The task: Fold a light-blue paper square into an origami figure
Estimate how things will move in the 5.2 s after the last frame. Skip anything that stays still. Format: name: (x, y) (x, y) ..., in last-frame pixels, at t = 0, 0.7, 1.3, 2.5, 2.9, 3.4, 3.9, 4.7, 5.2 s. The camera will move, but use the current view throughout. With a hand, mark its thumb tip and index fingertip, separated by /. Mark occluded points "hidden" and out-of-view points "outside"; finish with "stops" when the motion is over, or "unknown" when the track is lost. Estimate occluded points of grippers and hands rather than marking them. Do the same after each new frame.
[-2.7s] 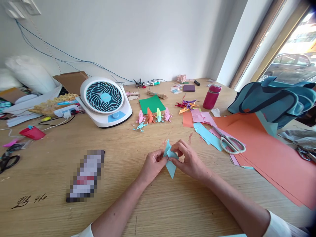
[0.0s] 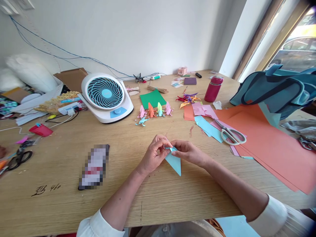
light-blue folded origami paper: (173, 160) (177, 157) (175, 157) (171, 151) (173, 149) stops
right hand: (172, 153)/(167, 151) (171, 158)/(168, 151) (170, 161)/(168, 155) (169, 155)/(168, 151) (172, 153)/(168, 149) stops

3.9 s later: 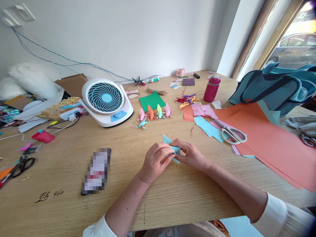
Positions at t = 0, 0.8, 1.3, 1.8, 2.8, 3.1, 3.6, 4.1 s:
left hand: (173, 155)/(175, 152) (172, 155)/(176, 153) (172, 155)/(176, 152) (172, 154)/(175, 152) (170, 156)/(171, 154) (172, 160)/(171, 158) (174, 161)/(172, 159) (171, 153)/(171, 153)

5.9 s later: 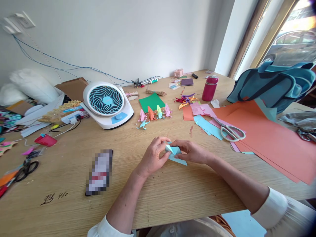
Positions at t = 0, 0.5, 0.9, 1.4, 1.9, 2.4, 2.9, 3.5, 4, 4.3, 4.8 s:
light-blue folded origami paper: (174, 153) (173, 151) (172, 151) (172, 150) (171, 148) (172, 147) stops
left hand: (169, 152)/(172, 151) (171, 153)/(173, 150) (169, 152)/(170, 151) (168, 151)/(169, 151) (170, 151)/(171, 145) (172, 151)/(172, 148) (171, 150)/(171, 146) (171, 150)/(171, 145) (170, 149)/(170, 150) (170, 150)/(170, 150) (170, 149)/(168, 154)
right hand: (175, 158)/(168, 150) (174, 156)/(169, 151) (174, 155)/(170, 152) (170, 154)/(170, 151) (171, 152)/(170, 150) (173, 153)/(170, 152) (172, 153)/(169, 151) (172, 152)/(172, 151) (175, 151)/(173, 151) stops

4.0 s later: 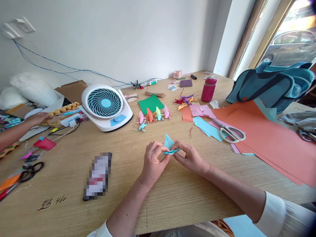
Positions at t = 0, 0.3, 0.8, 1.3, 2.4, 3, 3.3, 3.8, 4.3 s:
right hand: (174, 153)/(172, 154) (174, 152)/(172, 153) (173, 153)/(172, 153) (172, 153)/(172, 153) (171, 156)/(170, 156) (172, 152)/(170, 148) (173, 152)/(169, 143) (172, 149)/(171, 140) (169, 149)/(167, 147)

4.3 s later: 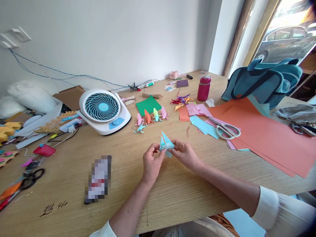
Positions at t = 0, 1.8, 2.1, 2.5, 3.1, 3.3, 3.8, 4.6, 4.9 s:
light-blue folded origami paper: (166, 144) (163, 150) (169, 155) (170, 158) (171, 156) (168, 151) stops
left hand: (165, 149)/(164, 150) (166, 147)/(164, 152) (172, 152)/(171, 154) (175, 155)/(173, 156) (174, 155)/(173, 156) (171, 151)/(171, 150) (168, 149)/(166, 150) stops
right hand: (166, 149)/(164, 147) (172, 137)/(171, 137) (171, 141)/(173, 145) (169, 146)/(174, 149) (169, 144)/(173, 146) (169, 142)/(171, 146) (164, 153)/(171, 156) stops

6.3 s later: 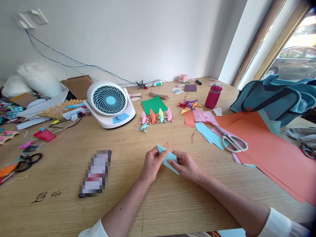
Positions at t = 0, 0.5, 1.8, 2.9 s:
right hand: (168, 161)/(176, 165) (167, 160)/(175, 165) (170, 154)/(174, 158) (173, 152)/(174, 154)

